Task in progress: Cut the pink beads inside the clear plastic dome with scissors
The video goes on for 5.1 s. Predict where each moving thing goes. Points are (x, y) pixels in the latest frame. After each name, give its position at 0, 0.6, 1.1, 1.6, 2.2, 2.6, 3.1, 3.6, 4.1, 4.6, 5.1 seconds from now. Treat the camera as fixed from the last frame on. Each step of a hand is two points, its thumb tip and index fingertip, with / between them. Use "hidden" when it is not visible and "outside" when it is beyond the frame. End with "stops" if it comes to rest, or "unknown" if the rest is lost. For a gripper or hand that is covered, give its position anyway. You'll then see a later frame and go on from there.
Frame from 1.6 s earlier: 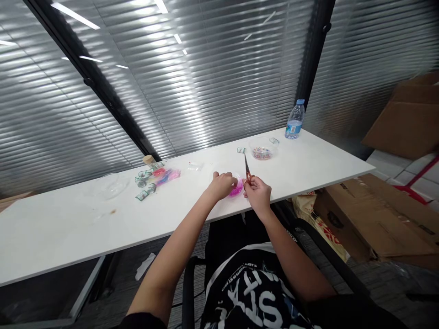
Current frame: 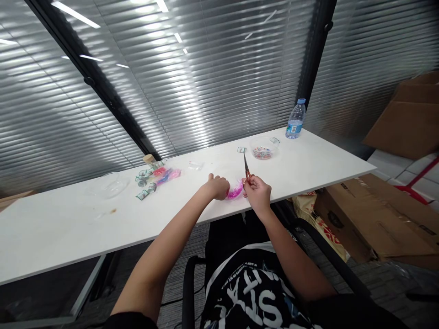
left hand: (225, 195)/(226, 197) (226, 194)/(227, 197) (227, 196)/(227, 198) (230, 184)/(226, 188) (230, 184)/(227, 187) (229, 184)/(225, 187) (228, 183)/(224, 186) (220, 186)/(223, 190) (223, 186)/(223, 190) (225, 186)/(224, 187) (226, 184)/(226, 185)

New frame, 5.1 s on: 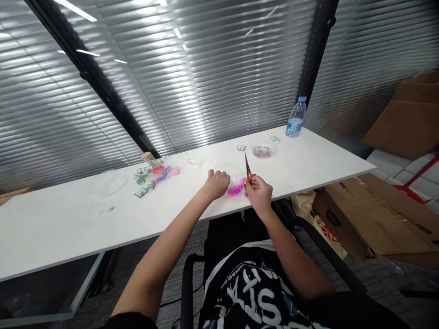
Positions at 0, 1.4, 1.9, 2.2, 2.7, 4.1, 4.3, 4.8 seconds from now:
left hand: (225, 182)/(225, 183) (234, 183)/(233, 188) (230, 180)/(231, 185) (235, 187)/(232, 184) (231, 183)/(231, 185) (233, 185)/(233, 187) stops

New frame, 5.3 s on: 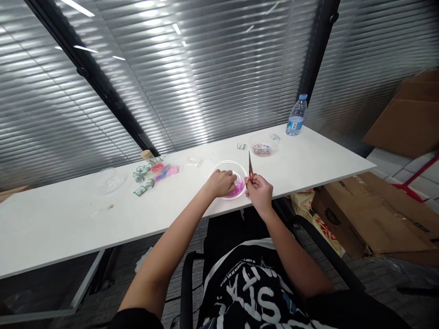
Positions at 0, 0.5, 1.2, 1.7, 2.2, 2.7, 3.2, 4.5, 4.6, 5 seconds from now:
copper-colored scissors: (250, 171) (250, 171) (250, 171) (248, 169) (244, 169) (246, 173) (248, 170) (223, 187) stops
left hand: (233, 183)/(231, 183) (229, 180)/(229, 179) (220, 179)/(227, 180) (224, 176)/(227, 177) (215, 173)/(222, 166) (216, 171)/(214, 171) (211, 177)/(211, 174) (206, 175)/(208, 173) (207, 175)/(210, 174) (212, 176)/(214, 176)
right hand: (246, 179)/(247, 183) (245, 178)/(246, 182) (245, 177)/(246, 182) (243, 175)/(245, 180) (237, 174)/(240, 178) (239, 172)/(240, 177) (244, 177)/(245, 174) (220, 193)/(221, 195) stops

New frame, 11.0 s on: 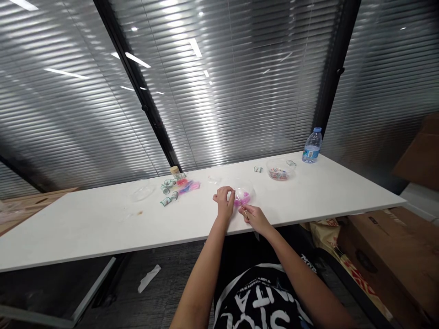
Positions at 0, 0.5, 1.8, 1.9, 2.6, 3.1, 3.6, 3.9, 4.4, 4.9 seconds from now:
copper-colored scissors: (243, 207) (243, 207) (247, 201) (248, 201) (258, 196) (256, 196) (255, 196) (253, 197) (254, 197) (256, 198)
right hand: (240, 209)/(243, 216) (240, 210)/(243, 217) (244, 205)/(245, 209) (244, 205)/(245, 209) (250, 195)/(254, 202) (249, 197)/(253, 201) (247, 199)/(251, 202) (246, 200)/(250, 203) (246, 199)/(250, 203) (249, 199)/(256, 204)

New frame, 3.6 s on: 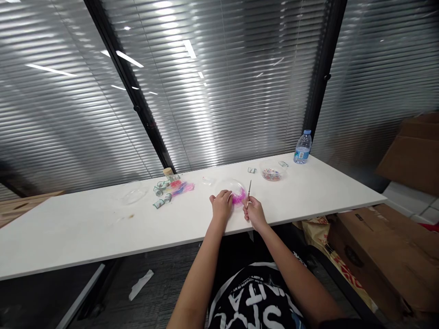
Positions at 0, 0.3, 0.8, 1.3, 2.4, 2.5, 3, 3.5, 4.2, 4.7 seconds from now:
copper-colored scissors: (248, 196) (247, 198) (248, 198) (250, 199) (247, 199) (245, 201) (237, 206) stops
right hand: (241, 200)/(245, 203) (240, 201)/(244, 204) (240, 200)/(244, 204) (243, 200)/(250, 205) (244, 203)/(249, 209) (242, 205)/(247, 212) (235, 209)/(242, 217) stops

